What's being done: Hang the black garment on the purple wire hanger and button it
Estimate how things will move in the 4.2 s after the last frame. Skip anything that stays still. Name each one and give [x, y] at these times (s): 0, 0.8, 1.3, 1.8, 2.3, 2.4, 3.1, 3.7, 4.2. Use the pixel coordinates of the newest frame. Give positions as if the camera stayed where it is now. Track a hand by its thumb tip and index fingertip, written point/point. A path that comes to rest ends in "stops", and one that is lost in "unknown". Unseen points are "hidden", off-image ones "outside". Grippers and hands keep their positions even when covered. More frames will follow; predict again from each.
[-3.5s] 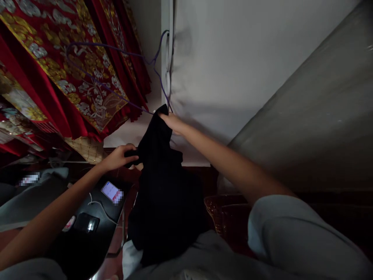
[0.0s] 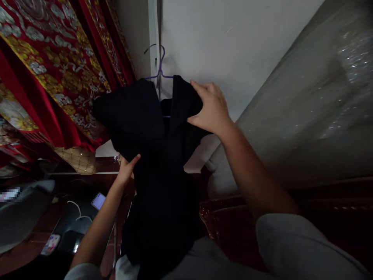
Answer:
black garment: [159, 159] [160, 160] [168, 158] [169, 169] [163, 167] [161, 167] [166, 200] [167, 178] [162, 181]
purple wire hanger: [160, 75] [167, 94] stops
left hand: [141, 155]/[137, 151] [152, 174]/[147, 166] [159, 170]/[161, 169] [160, 135]/[163, 127] [117, 92]/[117, 96] [120, 111]/[120, 116] [169, 144]/[172, 142] [136, 153]/[132, 149] [122, 140]/[123, 143]
right hand: [187, 116]/[191, 83] [160, 167]/[164, 177] [163, 154]/[161, 162] [162, 107]/[165, 118] [163, 139]/[164, 148] [167, 147]/[168, 157] [167, 153]/[160, 147] [190, 110]/[183, 109] [181, 123]/[187, 129]

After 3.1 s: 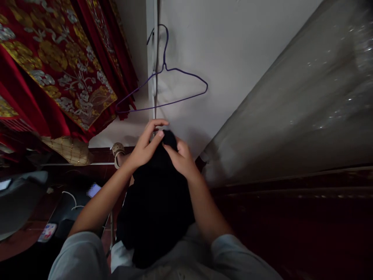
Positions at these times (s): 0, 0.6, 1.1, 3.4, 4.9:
black garment: [160, 191] [162, 169] [156, 172] [169, 141] [158, 144]
purple wire hanger: [163, 78] [163, 78] [163, 78] [165, 39] [147, 34]
left hand: [165, 134]/[168, 132] [130, 144]/[126, 140] [115, 130]/[116, 133] [146, 60]/[153, 59] [135, 137]/[145, 111]
right hand: [162, 144]/[155, 138] [188, 98]/[180, 96] [177, 112]/[184, 119] [225, 109]/[208, 96] [219, 72]/[209, 78]

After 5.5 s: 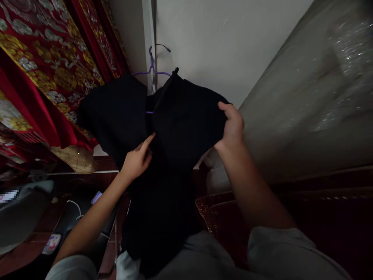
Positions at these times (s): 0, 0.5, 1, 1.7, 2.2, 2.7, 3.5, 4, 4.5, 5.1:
black garment: [162, 159] [166, 162] [159, 154] [161, 156] [161, 162] [165, 164] [160, 165] [157, 170] [158, 174] [157, 188]
purple wire hanger: [152, 72] [153, 89] stops
left hand: [150, 153]/[152, 133] [163, 164]/[160, 165] [152, 170]/[151, 160] [158, 170]/[153, 164] [166, 172]/[156, 161] [160, 134]/[160, 124] [152, 97]/[150, 108] [129, 77]/[131, 90] [117, 143]/[117, 148] [139, 132]/[150, 134]
right hand: [219, 104]/[215, 105] [216, 139]/[232, 131] [152, 169]/[153, 163] [159, 167]/[158, 167] [166, 138]/[164, 140] [169, 100]/[166, 103] [155, 106]/[150, 107] [156, 128]/[151, 128] [156, 152]/[156, 153] [140, 151]/[139, 150]

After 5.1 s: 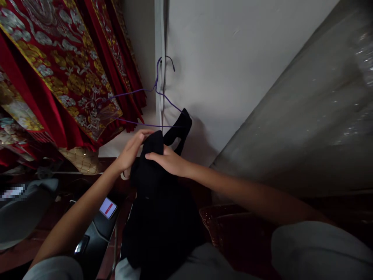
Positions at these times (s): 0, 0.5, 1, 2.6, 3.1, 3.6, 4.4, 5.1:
black garment: [160, 194] [157, 189] [159, 187] [175, 150] [153, 197] [157, 170] [158, 173] [169, 165]
purple wire hanger: [154, 96] [154, 96] [154, 96] [156, 79] [124, 141] [169, 91] [169, 94] [169, 94]
left hand: [145, 137]/[155, 139] [139, 160]/[132, 163] [119, 145]/[124, 139] [130, 104]/[129, 100] [149, 127]/[146, 113] [111, 135]/[123, 136] [125, 170]/[125, 174] [164, 179]/[164, 171]
right hand: [144, 155]/[143, 154] [163, 119]/[159, 115] [181, 126]/[190, 132] [251, 79]/[208, 85] [162, 146]/[159, 121] [189, 136]/[196, 109] [172, 140]/[180, 126] [163, 172]/[172, 183]

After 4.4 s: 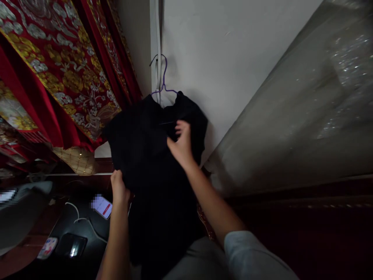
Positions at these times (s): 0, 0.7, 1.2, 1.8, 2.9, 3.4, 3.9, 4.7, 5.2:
black garment: [156, 171] [167, 163] [163, 162] [161, 164] [163, 169] [162, 189] [163, 188] [161, 188] [164, 180]
left hand: [123, 169]/[123, 173] [162, 176]/[162, 169] [161, 176]/[161, 176] [169, 185]/[169, 189] [111, 85]/[114, 94] [130, 137]/[130, 140] [151, 157]/[147, 161] [142, 166]/[136, 168] [129, 140]/[128, 144]
right hand: [169, 138]/[176, 124] [161, 169]/[170, 181] [160, 172]/[163, 172] [168, 123]/[170, 127] [160, 141]/[159, 142] [153, 152]/[150, 140] [162, 131]/[173, 133] [171, 113]/[167, 120] [189, 119]/[201, 126]

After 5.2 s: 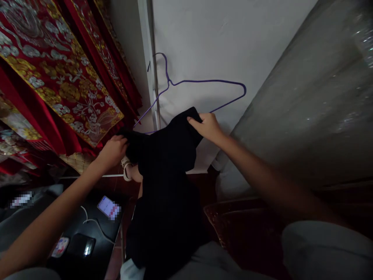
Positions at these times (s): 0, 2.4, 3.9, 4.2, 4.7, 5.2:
black garment: [165, 183] [181, 155] [168, 172] [165, 171] [171, 160] [168, 166]
purple wire hanger: [174, 90] [178, 59] [142, 151] [137, 152] [141, 88] [157, 91]
left hand: [128, 143]/[128, 148] [138, 90]/[137, 91] [138, 156]/[127, 127] [138, 156]/[130, 130] [134, 123]/[124, 97] [136, 130]/[137, 97]
right hand: [188, 119]/[201, 125] [237, 88]/[234, 96] [189, 95]/[197, 108] [186, 94]/[201, 110] [212, 79]/[209, 94] [233, 103]/[224, 104]

